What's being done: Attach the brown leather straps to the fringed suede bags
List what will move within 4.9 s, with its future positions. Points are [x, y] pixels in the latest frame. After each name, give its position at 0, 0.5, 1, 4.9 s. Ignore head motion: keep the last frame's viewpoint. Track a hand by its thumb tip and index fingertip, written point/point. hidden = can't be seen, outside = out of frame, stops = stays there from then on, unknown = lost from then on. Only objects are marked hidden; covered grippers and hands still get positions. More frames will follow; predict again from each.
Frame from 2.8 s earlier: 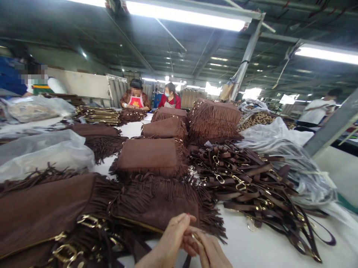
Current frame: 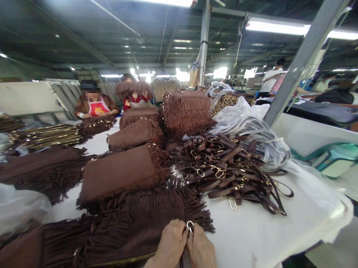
brown leather strap with gold clasps: [189, 231] [189, 239] [193, 223] [194, 233]
brown fringed suede bag: [144, 226] [144, 227] [138, 226] [135, 228]
left hand: [181, 231]/[186, 234] [185, 227]/[187, 234] [171, 231]/[174, 230] [189, 218]/[193, 233]
right hand: [194, 232]/[190, 227] [193, 238]/[190, 238] [199, 221]/[193, 219] [200, 242]/[197, 227]

